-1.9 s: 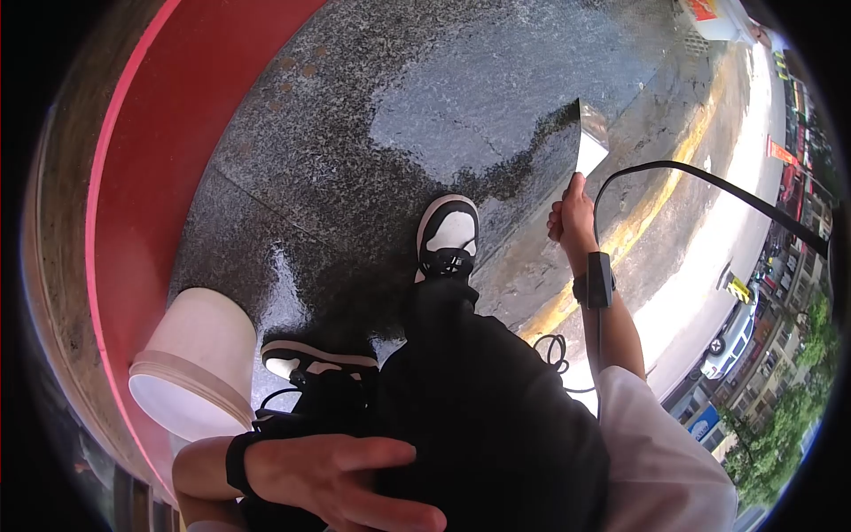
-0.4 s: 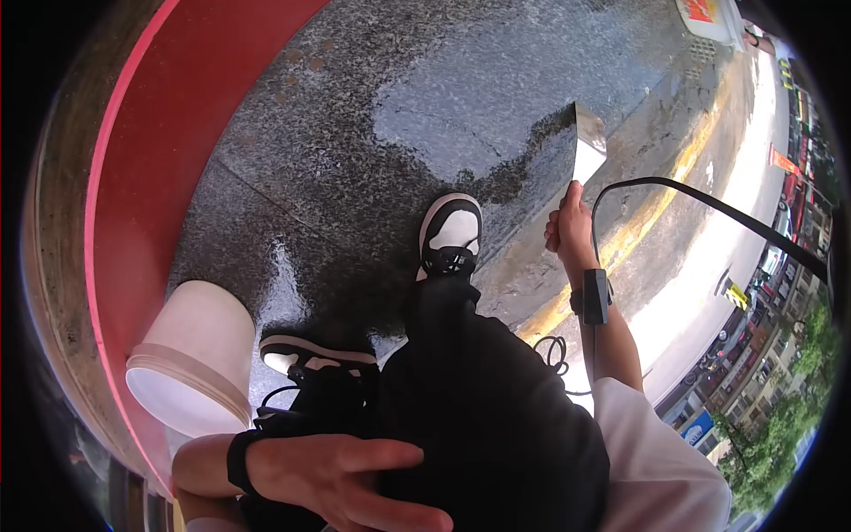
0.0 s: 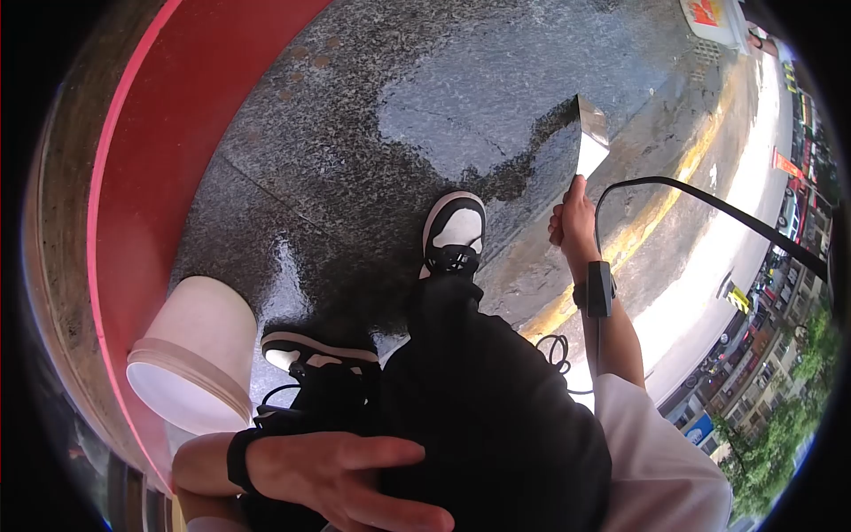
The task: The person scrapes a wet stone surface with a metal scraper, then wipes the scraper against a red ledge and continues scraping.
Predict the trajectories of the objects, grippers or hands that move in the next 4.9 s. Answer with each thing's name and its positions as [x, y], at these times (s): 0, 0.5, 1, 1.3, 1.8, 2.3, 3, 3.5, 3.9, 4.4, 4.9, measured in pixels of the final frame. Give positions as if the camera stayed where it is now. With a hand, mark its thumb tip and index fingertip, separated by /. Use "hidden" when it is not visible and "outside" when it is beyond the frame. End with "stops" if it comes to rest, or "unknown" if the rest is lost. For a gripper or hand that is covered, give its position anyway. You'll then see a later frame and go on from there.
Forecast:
metal scraper with wooden handle: [589, 156] [588, 153] [505, 92] [392, 87] [477, 12] outside outside [530, 5] [533, 2] stops
right hand: [583, 175]/[564, 201] [581, 177]/[563, 202] [505, 125]/[491, 153] [414, 129]/[416, 156] [478, 48]/[466, 65] [515, 28]/[497, 49] [524, 29]/[508, 51] [530, 35]/[520, 60] [537, 32]/[527, 59] [537, 29]/[523, 53] [535, 29]/[521, 53]

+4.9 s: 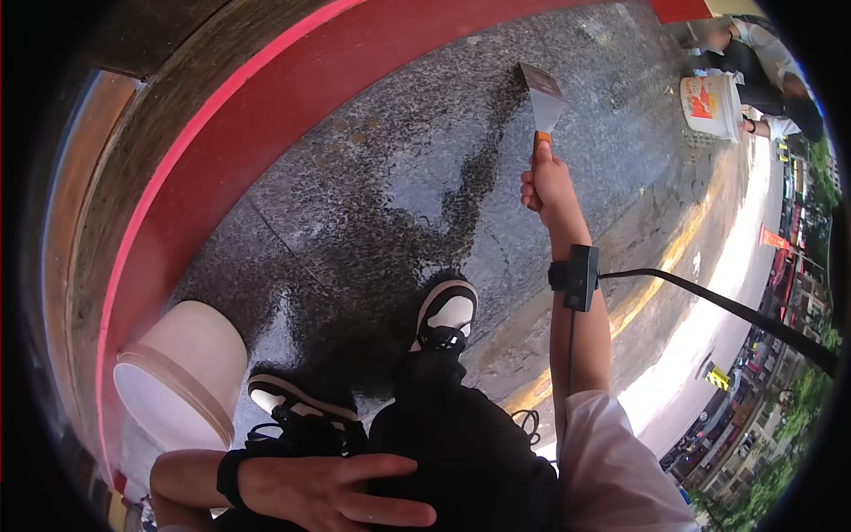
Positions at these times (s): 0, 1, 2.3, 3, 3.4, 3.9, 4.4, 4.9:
metal scraper with wooden handle: [545, 110] [540, 111] [542, 112] [511, 94] [503, 90] [506, 99] [502, 91] [499, 90]
right hand: [545, 142]/[530, 163] [536, 142]/[526, 166] [540, 143]/[533, 167] [517, 128]/[507, 152] [506, 124]/[495, 149] [508, 127]/[497, 152] [505, 123]/[495, 150] [503, 122]/[491, 150]

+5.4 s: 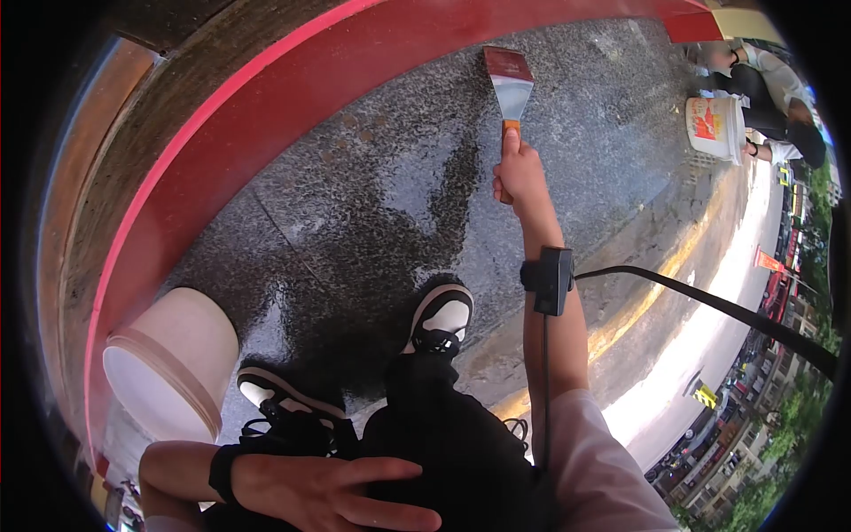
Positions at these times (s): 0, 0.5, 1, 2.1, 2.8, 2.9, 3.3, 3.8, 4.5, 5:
metal scraper with wooden handle: [512, 98] [508, 95] [508, 100] [521, 93] [537, 90] [541, 85] [550, 90] [553, 82] stops
right hand: [511, 128]/[497, 154] [506, 131]/[494, 154] [506, 132]/[490, 158] [515, 122]/[505, 143] [535, 113]/[522, 134] [538, 108]/[524, 127] [545, 111]/[529, 128] [550, 106]/[533, 123] [550, 110]/[535, 131] [549, 104]/[532, 122]

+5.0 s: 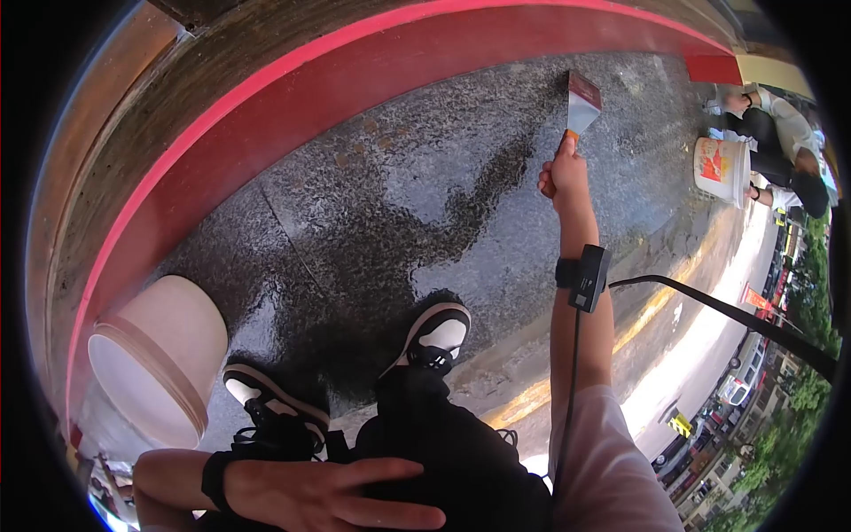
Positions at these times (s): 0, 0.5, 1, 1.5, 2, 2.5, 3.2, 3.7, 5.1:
metal scraper with wooden handle: [580, 116] [576, 123] [585, 118] [580, 125] [587, 127] [586, 121] [582, 116] [584, 110] [547, 121]
right hand: [571, 135]/[552, 151] [564, 139]/[547, 152] [577, 139]/[561, 155] [571, 146]/[555, 164] [579, 150]/[563, 170] [581, 145]/[562, 164] [575, 140]/[559, 161] [578, 134]/[563, 156] [546, 156]/[532, 181]

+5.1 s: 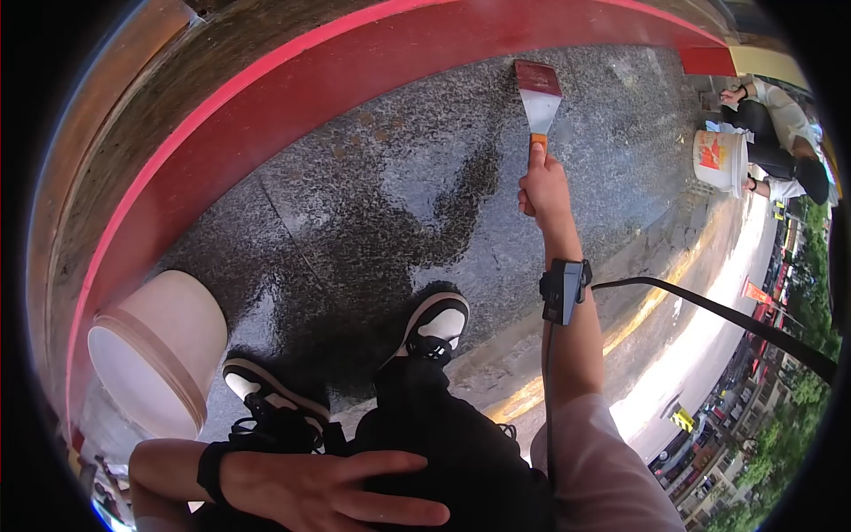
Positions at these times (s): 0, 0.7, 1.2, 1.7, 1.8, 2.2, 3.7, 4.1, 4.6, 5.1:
metal scraper with wooden handle: [540, 110] [534, 120] [532, 123] [527, 115] [526, 113] [530, 111] [518, 138] [516, 133] [518, 124] [520, 119]

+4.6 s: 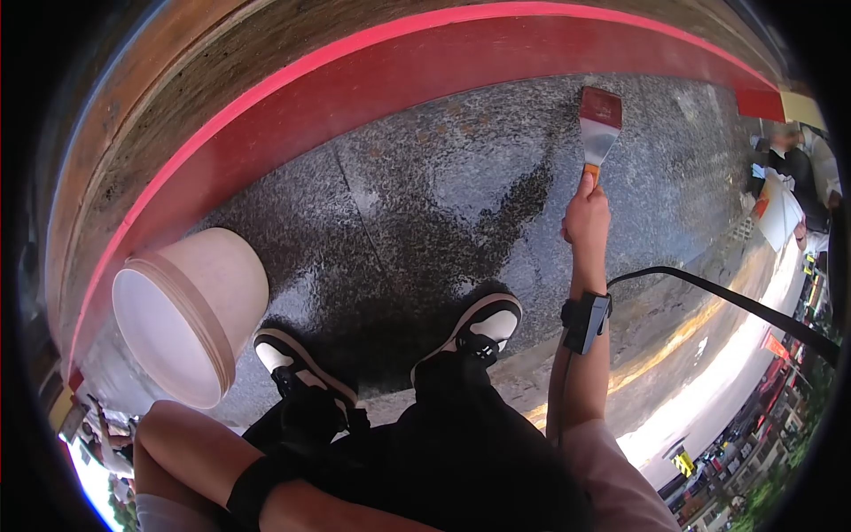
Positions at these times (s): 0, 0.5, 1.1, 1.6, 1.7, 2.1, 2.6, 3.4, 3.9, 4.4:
metal scraper with wooden handle: [597, 141] [600, 137] [594, 158] [590, 170] [590, 170] [590, 171] [591, 172] [585, 171] [545, 176] [478, 185]
right hand: [586, 176]/[577, 198] [589, 169]/[577, 194] [586, 193]/[574, 217] [582, 206]/[570, 229] [582, 207]/[569, 229] [581, 207]/[567, 228] [582, 207]/[570, 230] [577, 208]/[563, 230] [545, 215]/[534, 242] [494, 229]/[486, 257]

